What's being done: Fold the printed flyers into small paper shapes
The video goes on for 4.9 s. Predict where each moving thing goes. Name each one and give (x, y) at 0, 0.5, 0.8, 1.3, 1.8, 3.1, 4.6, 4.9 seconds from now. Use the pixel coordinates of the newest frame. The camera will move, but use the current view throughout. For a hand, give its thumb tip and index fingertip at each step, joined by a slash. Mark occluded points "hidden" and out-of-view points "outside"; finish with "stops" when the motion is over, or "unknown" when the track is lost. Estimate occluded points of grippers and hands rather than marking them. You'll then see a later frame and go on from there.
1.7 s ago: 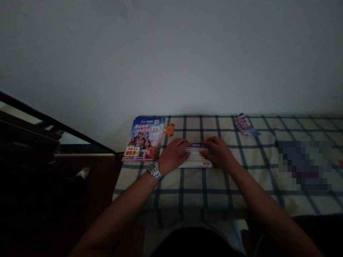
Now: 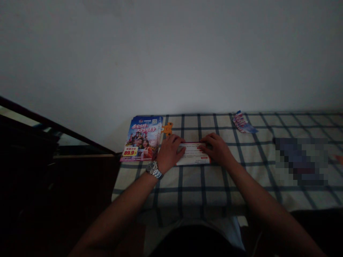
left hand: (184, 148)/(185, 143) (184, 148)/(185, 144) (184, 148)/(185, 143) (185, 148)/(189, 144) (186, 151)/(191, 148) (190, 153)/(193, 148) (190, 159)/(194, 149) (191, 161)/(194, 149)
right hand: (201, 147)/(200, 143) (201, 146)/(201, 143) (201, 145)/(200, 143) (201, 146)/(200, 143) (201, 146)/(200, 144) (196, 157)/(194, 147) (195, 161)/(193, 147) (193, 162)/(193, 146)

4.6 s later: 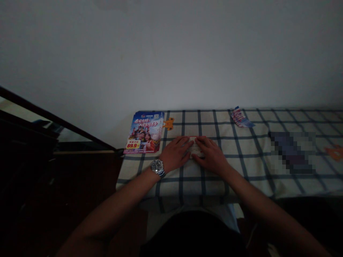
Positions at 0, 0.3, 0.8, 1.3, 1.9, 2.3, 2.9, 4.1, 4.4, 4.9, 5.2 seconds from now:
left hand: (190, 153)/(194, 143) (191, 154)/(193, 143) (191, 156)/(193, 143) (191, 158)/(193, 143) (191, 157)/(193, 142) (191, 157)/(194, 142) (190, 152)/(192, 143) (193, 158)/(197, 148) (195, 159)/(197, 150) (196, 161)/(198, 151) (198, 162)/(201, 150)
right hand: (194, 155)/(193, 141) (193, 155)/(193, 141) (194, 156)/(194, 140) (196, 156)/(194, 141) (198, 156)/(194, 141) (198, 156)/(194, 140) (200, 154)/(193, 142) (204, 152)/(196, 146) (205, 151)/(197, 146) (205, 153)/(198, 148) (206, 151)/(200, 148)

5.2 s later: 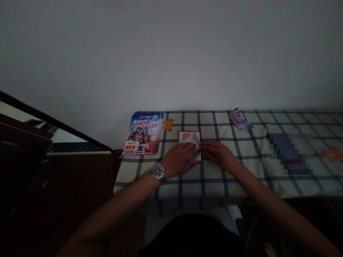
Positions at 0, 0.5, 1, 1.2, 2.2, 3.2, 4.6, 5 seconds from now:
right hand: (205, 152)/(199, 149) (203, 148)/(200, 147) (201, 137)/(201, 138) (201, 133)/(201, 134) (203, 144)/(201, 143) (202, 162)/(200, 151) (202, 131)/(201, 132) (203, 136)/(202, 136)

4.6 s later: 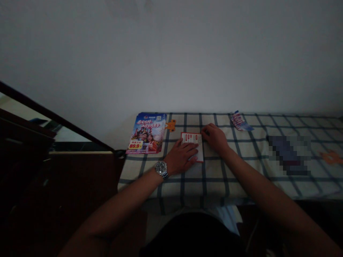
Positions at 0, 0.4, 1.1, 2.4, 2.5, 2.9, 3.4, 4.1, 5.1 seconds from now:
printed paper flyer: (192, 146) (192, 146) (192, 146) (194, 142) (194, 143) (193, 141) (196, 140) (195, 144) (196, 142)
left hand: (197, 159)/(199, 154) (197, 159)/(199, 154) (197, 159)/(199, 153) (195, 156)/(195, 147) (194, 155)/(195, 146) (197, 163)/(200, 153) (195, 156)/(197, 148) (195, 161)/(193, 152) (193, 156)/(193, 153)
right hand: (203, 132)/(203, 133) (205, 138)/(204, 137) (204, 162)/(201, 151) (206, 160)/(202, 149) (206, 160)/(202, 150) (206, 161)/(202, 151) (203, 168)/(197, 158) (208, 161)/(203, 154) (209, 159)/(203, 151)

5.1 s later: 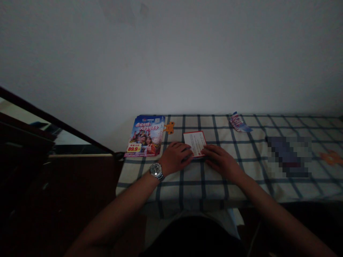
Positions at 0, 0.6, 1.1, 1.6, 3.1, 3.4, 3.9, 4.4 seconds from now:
left hand: (192, 158)/(192, 155) (190, 156)/(191, 154) (188, 154)/(187, 151) (186, 150)/(185, 149) (188, 142)/(188, 135) stops
right hand: (208, 161)/(202, 153) (209, 153)/(205, 151) (207, 150)/(204, 149) (205, 145)/(203, 144) (200, 139)/(201, 140) (200, 139)/(200, 137) (199, 139)/(200, 136) (199, 140)/(198, 133)

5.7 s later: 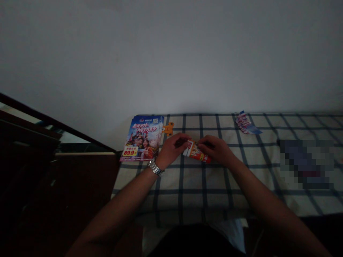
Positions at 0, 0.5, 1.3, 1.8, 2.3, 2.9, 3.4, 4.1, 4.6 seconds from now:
printed paper flyer: (197, 152) (198, 152) (196, 152) (195, 153) (195, 154) (199, 162) (202, 151) stops
left hand: (190, 144)/(190, 140) (189, 144)/(190, 140) (189, 143)/(189, 139) (189, 143)/(188, 141) (190, 144)/(187, 142) (195, 150)/(193, 147) (191, 144)/(188, 142) (192, 146)/(188, 146) (191, 143)/(187, 143)
right hand: (199, 146)/(199, 146) (199, 146)/(199, 145) (198, 147)/(199, 147) (198, 148)/(198, 148) (198, 148)/(197, 148) (196, 151)/(197, 153) (203, 141)/(203, 143) stops

